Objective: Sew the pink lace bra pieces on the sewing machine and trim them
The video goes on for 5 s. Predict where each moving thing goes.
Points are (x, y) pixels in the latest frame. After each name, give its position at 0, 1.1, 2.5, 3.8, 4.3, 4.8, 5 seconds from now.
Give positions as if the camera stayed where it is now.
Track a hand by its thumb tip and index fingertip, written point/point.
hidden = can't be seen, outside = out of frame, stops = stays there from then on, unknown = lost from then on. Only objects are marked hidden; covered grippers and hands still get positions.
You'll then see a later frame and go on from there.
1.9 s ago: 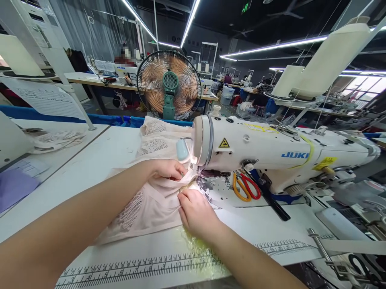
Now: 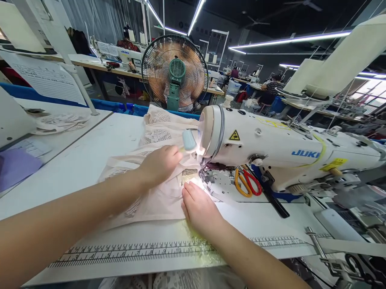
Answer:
left hand: (172, 163)/(174, 167) (194, 192)/(197, 186) (200, 192)/(201, 186) (197, 191)/(199, 185) stops
right hand: (183, 202)/(179, 192) (195, 217)/(192, 201) (198, 209)/(199, 196) (205, 210)/(199, 202) stops

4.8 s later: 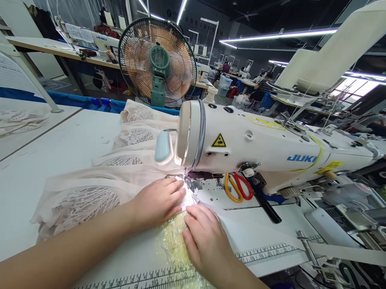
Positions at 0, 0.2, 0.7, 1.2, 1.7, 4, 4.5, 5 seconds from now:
pink lace bra: (110, 181) (111, 179) (112, 178) (114, 178) (115, 170) (153, 123) stops
pink lace bra: hidden hidden hidden hidden hidden hidden (75, 268) (105, 174)
left hand: (181, 205)/(183, 197) (180, 204)/(183, 195) (182, 211)/(188, 210) (180, 204)/(189, 203) (176, 187)/(185, 187) unknown

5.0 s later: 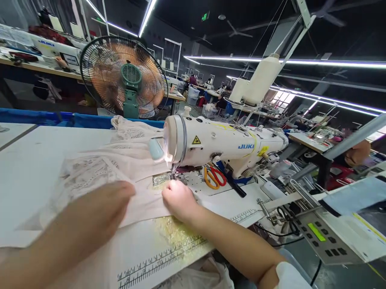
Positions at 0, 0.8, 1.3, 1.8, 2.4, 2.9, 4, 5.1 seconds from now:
pink lace bra: (100, 185) (91, 203) (93, 198) (93, 194) (99, 191) (101, 194) (95, 199) (111, 220)
left hand: (133, 200)/(141, 203) (164, 209)/(165, 198) (169, 200)/(167, 190) (168, 194)/(168, 186) (159, 208)/(173, 203) (159, 202)/(172, 201) (154, 187)/(163, 190) (85, 210)/(87, 208)
right hand: (167, 192)/(163, 194) (182, 233)/(174, 224) (179, 232)/(173, 220) (175, 235)/(170, 220) (172, 227)/(166, 217) (188, 208)/(181, 208) (186, 209)/(180, 211) (185, 225)/(184, 231)

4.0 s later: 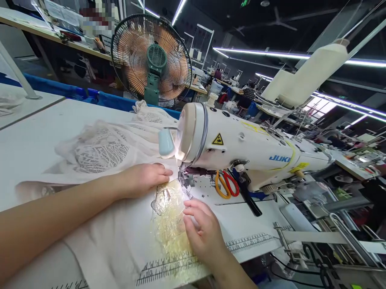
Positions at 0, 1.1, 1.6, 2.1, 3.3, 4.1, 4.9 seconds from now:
pink lace bra: (96, 181) (106, 207) (112, 176) (113, 177) (104, 172) (103, 171) (111, 163)
left hand: (159, 180)/(168, 185) (67, 202)/(81, 193) (156, 171)/(160, 172) (168, 182)/(167, 187) (171, 195)/(175, 188) (170, 197)/(173, 189) (173, 200)/(177, 202)
right hand: (190, 218)/(182, 217) (185, 237)/(182, 244) (174, 206)/(169, 205) (164, 212)/(162, 210) (179, 222)/(172, 212) (181, 221)/(173, 212) (175, 218)/(173, 201)

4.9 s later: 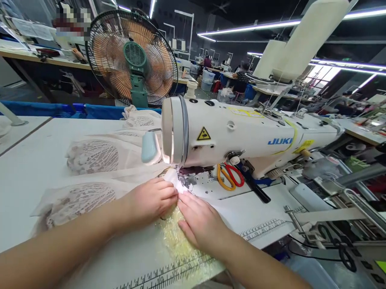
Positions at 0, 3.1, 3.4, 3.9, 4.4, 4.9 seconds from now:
pink lace bra: (103, 178) (117, 145) stops
pink lace bra: hidden (86, 246) (77, 222) (81, 214) (85, 205) (83, 208)
left hand: (173, 204)/(178, 205) (73, 204)/(96, 195) (167, 213)/(174, 207) (173, 198)/(173, 189) (172, 187)/(172, 188) (163, 210)/(178, 202)
right hand: (178, 222)/(175, 204) (174, 202)/(171, 208) (179, 217)/(174, 215) (186, 239)/(178, 226) (179, 237)/(172, 221) (171, 233)/(169, 216)

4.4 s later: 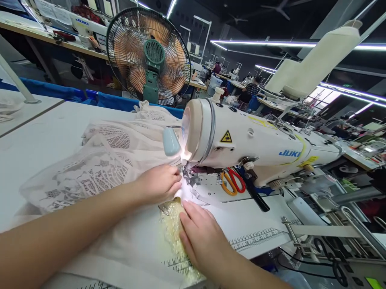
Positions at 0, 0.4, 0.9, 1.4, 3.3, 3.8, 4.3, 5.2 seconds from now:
pink lace bra: (96, 189) (96, 191) (100, 191) (98, 189) (107, 206) (112, 199) (110, 199) (110, 193)
left hand: (179, 183)/(178, 184) (168, 205)/(182, 198) (166, 193)/(179, 192) (166, 181)/(176, 183) (159, 172)/(162, 170) unknown
right hand: (184, 232)/(177, 216) (175, 227)/(174, 211) (183, 231)/(178, 221) (185, 230)/(178, 220) (172, 212)/(174, 206) (168, 214)/(165, 201) (186, 226)/(180, 211) (187, 222)/(182, 209)

